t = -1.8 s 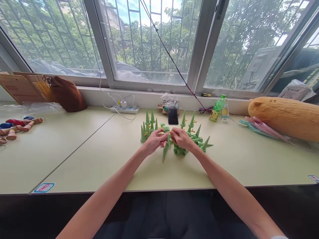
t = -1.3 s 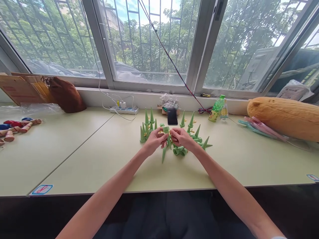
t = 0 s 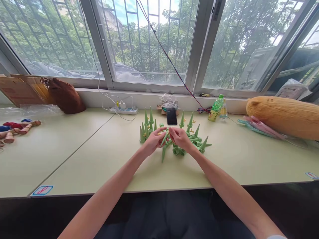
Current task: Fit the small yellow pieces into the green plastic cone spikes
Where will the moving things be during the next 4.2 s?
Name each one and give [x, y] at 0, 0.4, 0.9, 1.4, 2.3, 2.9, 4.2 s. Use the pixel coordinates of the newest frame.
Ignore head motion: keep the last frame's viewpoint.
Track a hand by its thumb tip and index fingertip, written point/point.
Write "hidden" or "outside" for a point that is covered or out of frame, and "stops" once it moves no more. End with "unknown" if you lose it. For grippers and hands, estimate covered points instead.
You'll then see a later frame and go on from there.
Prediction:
left hand: [168, 132]/[168, 128] [168, 132]/[168, 128] [168, 133]/[164, 130] [167, 134]/[165, 131] [166, 133]/[165, 130] [163, 133]/[164, 130] [164, 133]/[165, 133]
right hand: [170, 128]/[173, 138] [172, 125]/[174, 137] [175, 126]/[177, 131] [176, 126]/[179, 133] [173, 129]/[179, 136] [174, 137]/[174, 134] [174, 141]/[174, 136]

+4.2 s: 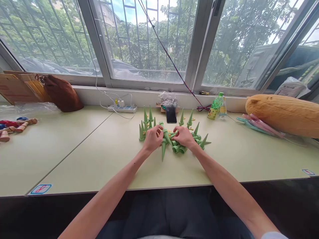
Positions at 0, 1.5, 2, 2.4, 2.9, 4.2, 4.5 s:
right hand: [173, 139]/[173, 134] [174, 133]/[173, 133] [173, 135]/[171, 134] [174, 131]/[173, 133] [175, 128]/[174, 131] stops

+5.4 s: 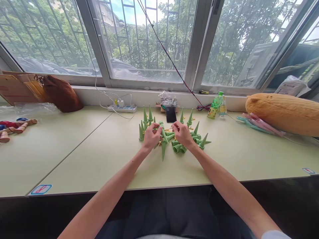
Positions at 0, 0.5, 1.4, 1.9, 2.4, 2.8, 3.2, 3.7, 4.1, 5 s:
small yellow plastic piece: [172, 127] [170, 127] [166, 130] [166, 130] [167, 130] [165, 131] stops
right hand: [173, 125]/[172, 130] [170, 126]/[169, 130] [166, 130]/[167, 133] [167, 129]/[168, 133] [167, 128]/[171, 137] [166, 131]/[167, 134] [166, 130]/[167, 133] [167, 129]/[170, 138] stops

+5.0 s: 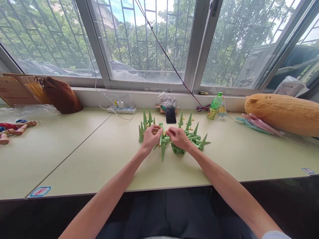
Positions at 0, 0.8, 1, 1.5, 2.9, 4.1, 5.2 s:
green plastic cone spike: [160, 138] [158, 140] [159, 139] [160, 138] [160, 139] [160, 135] [160, 128]
left hand: [164, 129]/[162, 130] [166, 131]/[164, 129] [166, 131]/[166, 130] [167, 131]/[168, 131] [167, 133]/[169, 131] [158, 122]/[166, 128] [166, 129]/[166, 130]

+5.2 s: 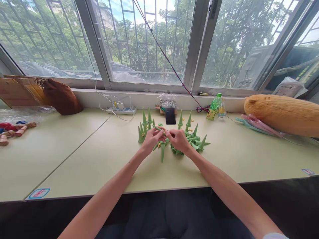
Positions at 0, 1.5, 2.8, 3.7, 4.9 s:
green plastic cone spike: [159, 129] [159, 130] [163, 134] [163, 133] [163, 136]
left hand: [165, 130]/[165, 131] [167, 130]/[164, 133] [162, 126]/[164, 131] [167, 133]/[171, 127] [160, 137]/[168, 135]
right hand: [166, 131]/[171, 141] [166, 131]/[174, 139] [167, 129]/[175, 138] [165, 135]/[168, 138] [172, 124]/[173, 127]

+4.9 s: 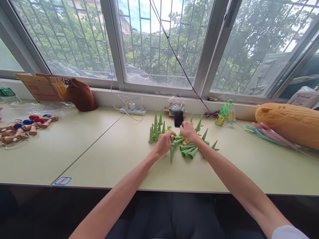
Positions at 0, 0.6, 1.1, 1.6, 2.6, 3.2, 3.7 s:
green plastic cone spike: [173, 137] [173, 139] hidden hidden [170, 129] [161, 125] [164, 127]
left hand: [170, 138]/[177, 137] [171, 141]/[176, 144] [170, 142]/[175, 145] [170, 142]/[176, 145] [173, 133]/[171, 125] [166, 128]/[162, 125] [169, 129]/[165, 125]
right hand: [181, 126]/[181, 129] [174, 127]/[173, 127] [171, 132]/[167, 127] [171, 131]/[168, 127] [172, 129]/[170, 125] [172, 132]/[165, 131] [175, 134]/[169, 135]

